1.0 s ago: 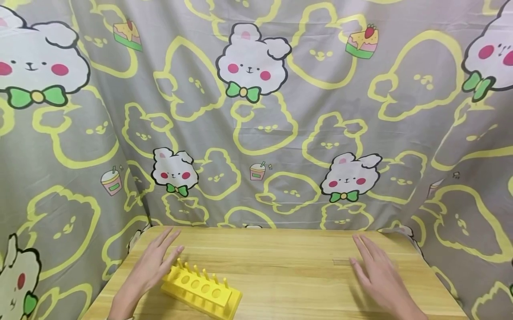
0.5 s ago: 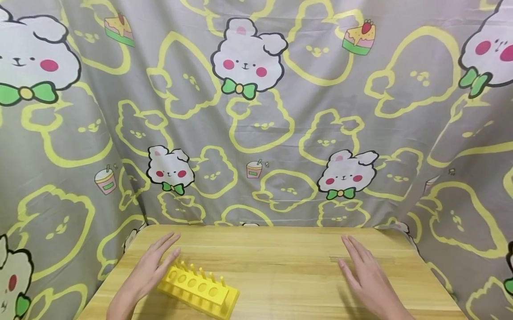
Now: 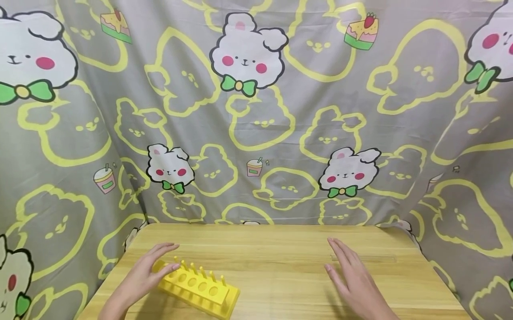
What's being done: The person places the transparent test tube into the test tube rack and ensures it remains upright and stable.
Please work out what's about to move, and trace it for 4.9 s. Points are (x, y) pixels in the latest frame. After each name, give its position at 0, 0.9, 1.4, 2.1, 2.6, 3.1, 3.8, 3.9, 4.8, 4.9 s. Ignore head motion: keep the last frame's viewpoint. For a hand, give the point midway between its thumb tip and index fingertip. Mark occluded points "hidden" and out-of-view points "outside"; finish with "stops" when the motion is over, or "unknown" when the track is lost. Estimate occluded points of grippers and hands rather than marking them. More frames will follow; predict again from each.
yellow test tube rack: (198, 287) (198, 287) (198, 287) (198, 287) (195, 286) (192, 285) (193, 284) (194, 284) (212, 280) (214, 280)
left hand: (177, 257) (177, 280) (177, 280) (178, 280) (177, 280) (178, 280) (177, 278) (177, 277) (194, 275) (196, 275)
right hand: (328, 253) (285, 262) (256, 269) (225, 283) (209, 294) (206, 295) (209, 294) (210, 294) (231, 288) (234, 287)

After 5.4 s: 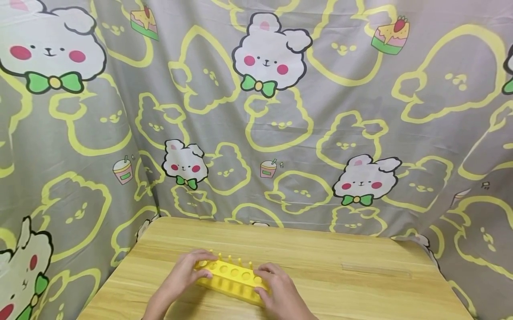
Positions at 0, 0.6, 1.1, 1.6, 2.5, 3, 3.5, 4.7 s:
yellow test tube rack: (232, 278) (249, 275) (260, 274) (270, 270) (280, 260) (282, 257) stops
left hand: (215, 270) (230, 270) (240, 268) (251, 264) (261, 253) stops
right hand: (253, 284) (270, 280) (283, 276) (294, 270) (302, 258) (304, 254) (305, 254) (322, 251)

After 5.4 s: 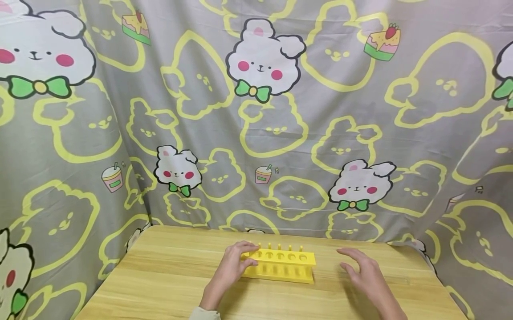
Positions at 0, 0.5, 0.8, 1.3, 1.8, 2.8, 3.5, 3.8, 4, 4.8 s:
transparent test tube: (374, 277) (374, 277) (374, 277) (374, 277) (374, 277) (373, 277) (371, 271) (373, 267) (373, 266) (368, 262)
right hand: (342, 260) (351, 265) (354, 269) (355, 275) (356, 276) (359, 279) (363, 268) (365, 262) (364, 259) (364, 252)

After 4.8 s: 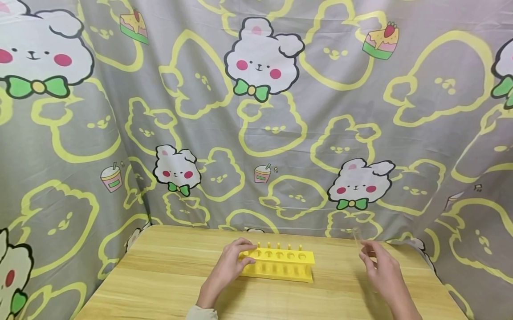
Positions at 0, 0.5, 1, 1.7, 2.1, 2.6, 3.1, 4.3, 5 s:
transparent test tube: (367, 260) (368, 260) (365, 259) (359, 258) (355, 254) (354, 248) (349, 241) (330, 232) (319, 229)
right hand: (363, 250) (363, 250) (364, 250) (362, 250) (359, 247) (356, 239) (350, 233) (333, 225) (322, 225)

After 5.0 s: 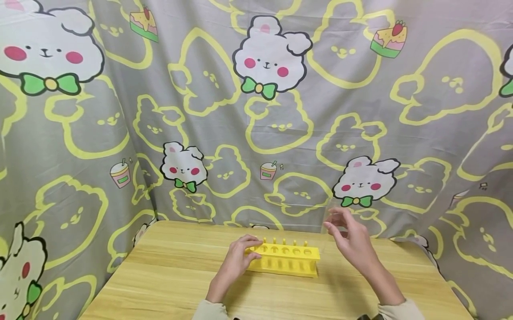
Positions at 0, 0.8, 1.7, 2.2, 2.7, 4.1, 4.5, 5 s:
transparent test tube: (325, 226) (317, 223) (308, 223) (305, 223) (303, 226) (300, 235) stops
right hand: (328, 222) (319, 221) (309, 219) (305, 221) (303, 222) (300, 230) (299, 233) (300, 234)

